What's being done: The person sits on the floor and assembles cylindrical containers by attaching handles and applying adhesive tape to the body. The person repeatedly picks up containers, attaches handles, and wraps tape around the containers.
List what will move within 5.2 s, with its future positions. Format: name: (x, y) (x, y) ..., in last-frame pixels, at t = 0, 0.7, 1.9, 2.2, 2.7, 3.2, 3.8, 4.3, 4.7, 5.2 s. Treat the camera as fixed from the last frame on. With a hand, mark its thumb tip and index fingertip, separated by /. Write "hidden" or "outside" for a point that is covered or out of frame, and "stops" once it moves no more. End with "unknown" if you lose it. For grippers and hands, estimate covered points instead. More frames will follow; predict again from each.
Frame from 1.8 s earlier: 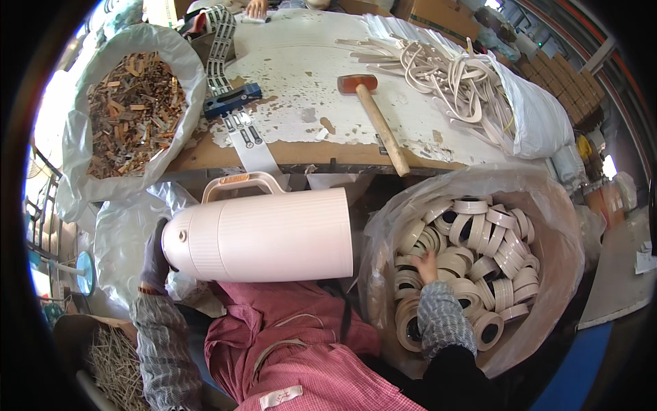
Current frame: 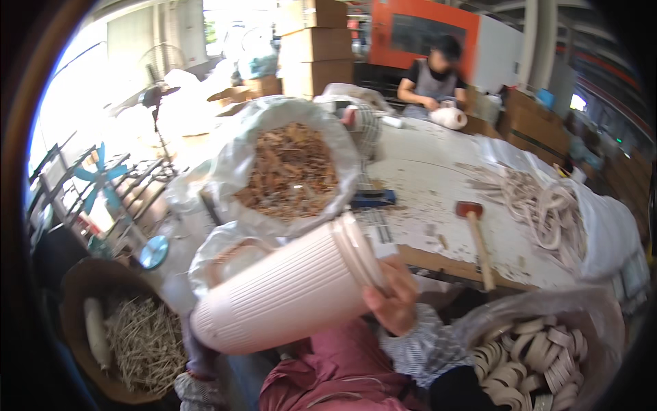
pink thermos shell: (287, 291) (267, 340) (308, 360) (291, 364) (308, 386) (271, 403) (401, 177) (414, 129) (395, 115) (395, 115)
pink thermos shell: hidden hidden hidden hidden hidden hidden outside (208, 370) (213, 316) (193, 351)
curved pink carry handle: hidden hidden (341, 269) (285, 291) (285, 297) (208, 319) (360, 150) hidden hidden hidden
left hand: (195, 315)/(205, 306) (179, 330)/(174, 289) (297, 338)/(293, 326) (272, 364)/(267, 360) (290, 364)/(294, 361) (234, 379)/(226, 364) (219, 410)/(216, 407) outside (232, 374)/(225, 367) (126, 368)/(108, 356)
right hand: (360, 293)/(363, 266) (340, 308)/(335, 308) (354, 322)/(341, 309) (329, 339)/(317, 338) (347, 334)/(336, 329) (302, 295)/(297, 284) (445, 178)/(441, 177) (392, 183)/(402, 166) (248, 356)/(240, 347) (274, 345)/(260, 341)

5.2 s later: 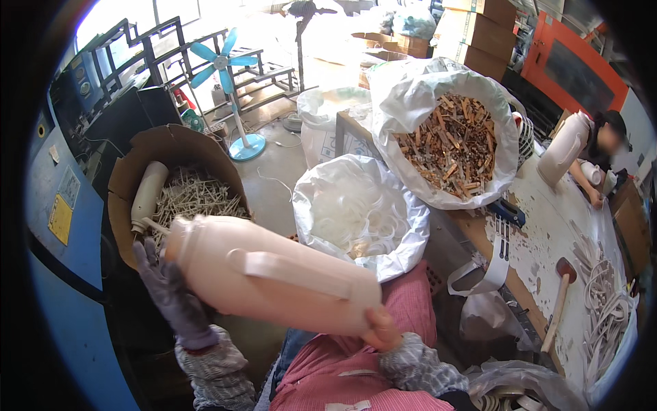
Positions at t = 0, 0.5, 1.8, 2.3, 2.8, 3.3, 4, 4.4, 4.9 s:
pink thermos shell: (275, 277) (258, 284) (299, 233) (358, 246) (410, 253) (400, 275) (396, 289) (388, 268) (377, 292)
translucent white gasket ring: hidden hidden hidden hidden (479, 229) (448, 234) hidden hidden hidden
left hand: (171, 268)/(149, 239) (189, 261)/(190, 273) (282, 251)/(264, 241) (363, 273)/(366, 215) (437, 280)/(453, 189) (440, 286)/(466, 194) (441, 337)/(483, 295) (429, 277)/(417, 255) (344, 227)/(340, 197)
right hand: (367, 307)/(349, 294) (361, 280)/(357, 278) (376, 245)/(377, 239) (376, 231)/(378, 231) (491, 231)/(472, 221) (449, 261)/(447, 244) (442, 335)/(439, 325) (513, 239)/(513, 229) (508, 255)/(511, 252)

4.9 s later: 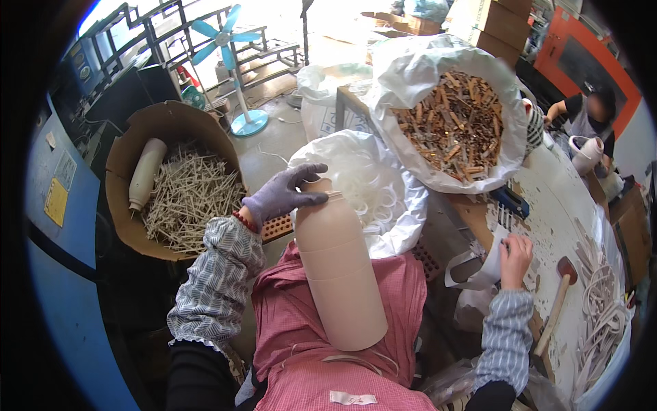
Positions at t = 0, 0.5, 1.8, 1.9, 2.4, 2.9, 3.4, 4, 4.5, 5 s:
pink thermos shell: (339, 267) (334, 268) (340, 291) (339, 294) (349, 337) (343, 337) (345, 337) (353, 316) (348, 325) (341, 317)
small dark label sticker: (504, 245) (333, 268) hidden hidden hidden hidden hidden hidden hidden hidden
copper handle trim piece: hidden hidden hidden hidden (397, 231) (336, 286) (334, 284) hidden hidden hidden
copper handle trim piece: hidden hidden hidden hidden hidden hidden hidden hidden (439, 149) (368, 259)
left hand: (324, 201)/(324, 172) (326, 232)/(330, 205) (301, 270)/(293, 256) (299, 274)/(297, 263) (328, 294)/(332, 279) (336, 298)/(342, 286) (336, 293)/(335, 292) (327, 325)/(337, 305) (316, 346)/(327, 328) (314, 348)/(328, 324)
right hand: (499, 244)/(502, 241) (344, 264)/(348, 263) (468, 172)/(466, 171) (470, 171)/(468, 172) (396, 233)/(397, 224) (355, 293)/(351, 280) (349, 292)/(351, 286) (444, 152)/(448, 158) (435, 151)/(441, 153) (375, 264)/(377, 255)

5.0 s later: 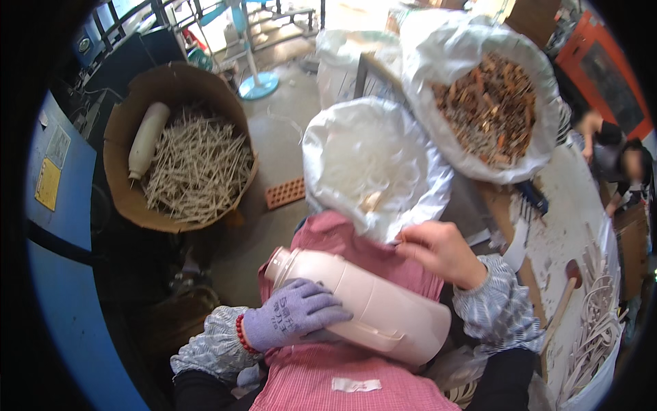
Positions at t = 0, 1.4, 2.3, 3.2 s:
pink thermos shell: (361, 305) (498, 300) (488, 286) (464, 288)
copper handle trim piece: (395, 244) (535, 266) (515, 245) (497, 242)
red mallet with wooden handle: (564, 303) (564, 303) (531, 269) (556, 292)
left hand: (330, 337)/(348, 313) (466, 234)/(475, 216) (462, 205)/(468, 200) (430, 225)/(435, 214)
right hand: (403, 249)/(405, 239) (562, 282)/(567, 281) (542, 275)/(551, 267) (467, 383)/(477, 387)

